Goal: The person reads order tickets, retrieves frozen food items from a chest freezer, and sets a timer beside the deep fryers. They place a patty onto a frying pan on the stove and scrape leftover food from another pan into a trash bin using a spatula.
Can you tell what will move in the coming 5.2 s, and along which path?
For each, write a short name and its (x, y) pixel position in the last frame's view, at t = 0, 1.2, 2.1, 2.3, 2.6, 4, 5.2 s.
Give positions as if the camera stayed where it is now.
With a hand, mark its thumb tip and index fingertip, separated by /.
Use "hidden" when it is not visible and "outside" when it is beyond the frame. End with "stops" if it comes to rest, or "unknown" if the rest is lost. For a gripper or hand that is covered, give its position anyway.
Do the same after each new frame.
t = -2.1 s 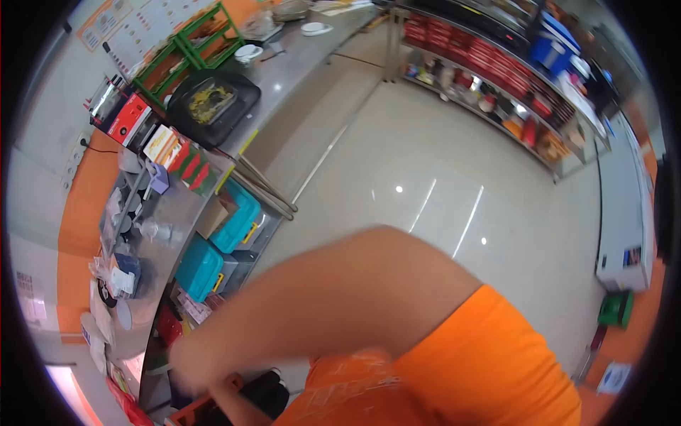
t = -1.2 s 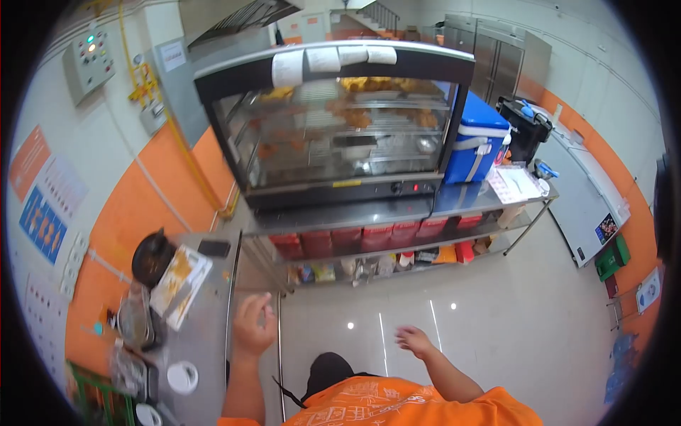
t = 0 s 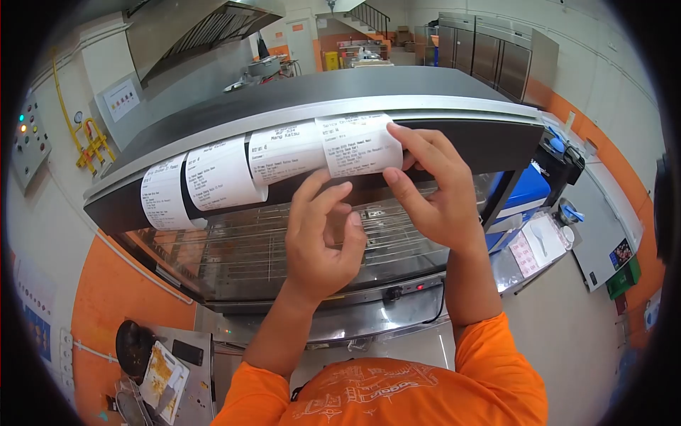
left hand: (350, 214)/(346, 184) (183, 180)/(216, 141) (191, 165)/(194, 154) (191, 168)/(193, 156) (184, 198)/(181, 182) unknown
right hand: (393, 174)/(392, 130) (353, 143)/(350, 113) (275, 234)/(265, 200) (258, 235)/(255, 190) (255, 232)/(244, 209) unknown

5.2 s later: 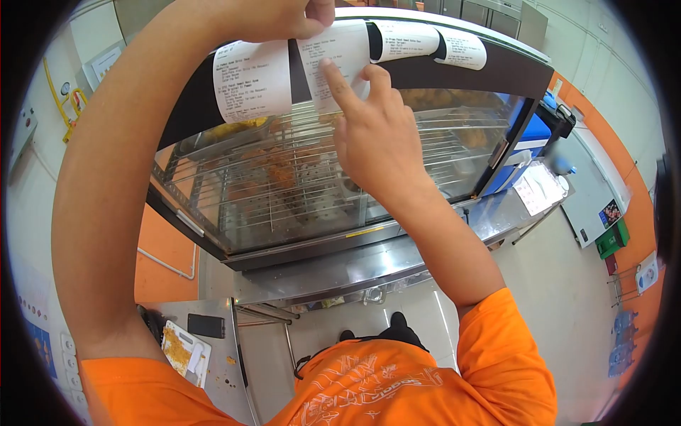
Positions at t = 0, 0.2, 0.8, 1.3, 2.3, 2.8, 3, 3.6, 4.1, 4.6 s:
left hand: (309, 23)/(312, 20) (302, 22)/(309, 19) (255, 46)/(261, 35) (251, 71)/(265, 34) (255, 96)/(266, 31) (249, 110)/(254, 39) (248, 111)/(254, 38) (240, 112)/(252, 36) (233, 120)/(250, 36) (233, 99)/(250, 39)
right hand: (353, 122)/(331, 69) (354, 116)/(330, 63) (350, 114)/(330, 62) (346, 120)/(332, 67) (345, 126)/(338, 73) (350, 124)/(344, 78) (350, 127)/(344, 85) (346, 130)/(339, 88) (344, 129)/(332, 86) (343, 129)/(329, 88)

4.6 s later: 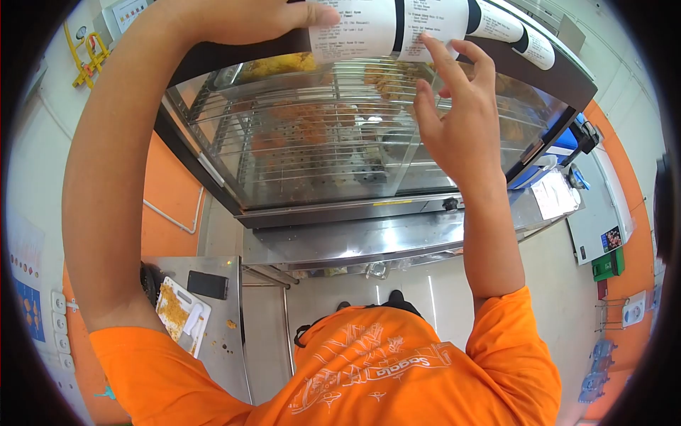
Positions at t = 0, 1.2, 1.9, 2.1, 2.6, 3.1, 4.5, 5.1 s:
printed table forms: hidden hidden hidden hidden (586, 127) (586, 127) (579, 127) (600, 151)
left hand: (326, 22)/outside (453, 13)/outside (574, 233)/(575, 230) (604, 218)/(605, 217) (611, 203)/(611, 202) (588, 153)/(588, 151) (576, 121)/(572, 113) (599, 138)/(599, 140)
right hand: (430, 88)/(428, 43) (572, 225)/(580, 211) (646, 222)/(651, 227) (648, 202)/(651, 202) (643, 185)/(647, 186) (598, 159)/(598, 158) (595, 144)/(597, 145) (609, 156)/(610, 160)

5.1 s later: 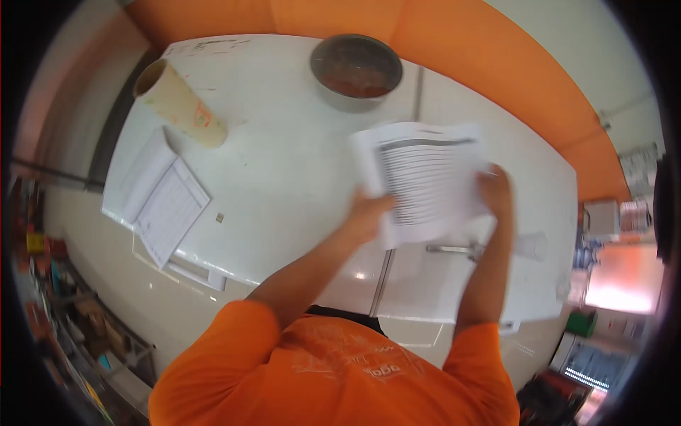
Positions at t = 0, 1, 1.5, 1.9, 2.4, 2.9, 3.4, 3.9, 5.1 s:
printed table forms: (422, 183) (475, 185) (475, 185) (475, 185) (475, 185) (475, 185) (475, 185) (475, 185) hidden
open paper logbook: (162, 197) (168, 191) (180, 203) (274, 185) (511, 144) (493, 152) (493, 152) (493, 152) hidden
roll of plastic wrap: (183, 104) (190, 102) (466, 339) (551, 307) (561, 310) (552, 301) (552, 301) (552, 301) hidden
metal bowl of red sauce: (355, 71) (355, 71) (355, 71) (355, 71) (355, 71) (355, 71) (405, 75) (459, 95) hidden
left hand: (393, 202)/(395, 183) (139, 203)/(125, 218) (144, 223)/(145, 216) (215, 204)/(184, 192) (499, 128)/(475, 120) (361, 120)/(332, 114) (376, 68)/(373, 66) (209, 290)/(206, 278) (168, 53)/(174, 46)
right hand: (478, 173)/(487, 169) (156, 126)/(169, 106) (485, 372)/(485, 386) (559, 309)/(567, 318) (568, 310)/(578, 320) (478, 188)/(479, 184) (407, 93)/(413, 102) (370, 229)/(364, 224) (254, 203)/(258, 204)

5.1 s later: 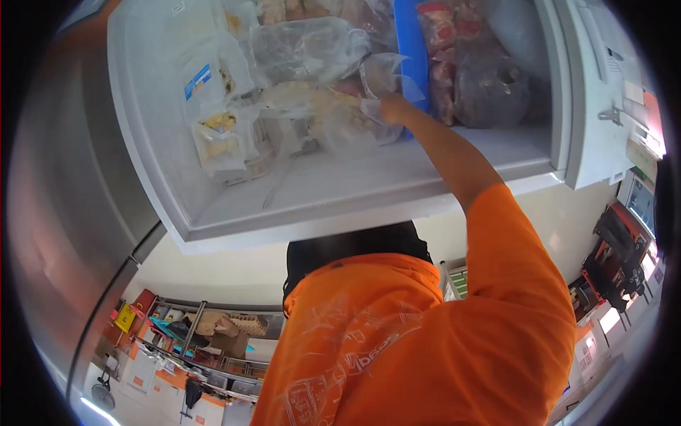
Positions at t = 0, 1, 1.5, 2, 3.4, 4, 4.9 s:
clear bag of frozen cubes with red and yellow label: (349, 115) (343, 102) (341, 100) (330, 91) (329, 109) (336, 107) (343, 109)
right hand: (379, 99)/(381, 98) (392, 79)/(396, 81) (387, 78)/(394, 77) (368, 119)/(376, 93) (357, 147)/(362, 134) (351, 91)/(348, 83) (353, 143)/(348, 146)

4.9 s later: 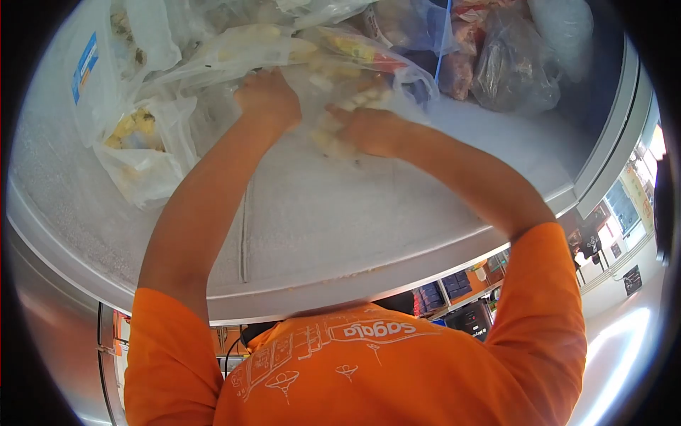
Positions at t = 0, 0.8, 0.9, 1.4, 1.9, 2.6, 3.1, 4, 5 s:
small plastic bag of yellow frozen food: hidden hidden hidden (369, 101) (381, 82) (381, 47) (384, 10) outside (552, 86)
long plastic bag of pale frozen pieces: (250, 48) (243, 49) (245, 51) (240, 51) (239, 39) (239, 39) (239, 39) (239, 39) hidden
clear bag of frozen cubes with red and yellow label: (351, 85) (339, 73) (339, 73) (335, 71) (267, 80) (267, 80) hidden hidden hidden
left hand: (282, 110)/(273, 81) (290, 82)/(300, 64) (292, 82)/(302, 64) (293, 85)/(301, 65) (314, 165)/(336, 139) (361, 79)/(348, 81) outside outside/(378, 18) (508, 210)/(451, 185)
right hand: (359, 138)/(348, 138) (363, 94)/(364, 84) (366, 88)/(371, 80) (360, 107)/(357, 81) (394, 86)/(395, 70) (413, 23)/(406, 19) outside (394, 30)/(400, 16) (495, 214)/(492, 192)

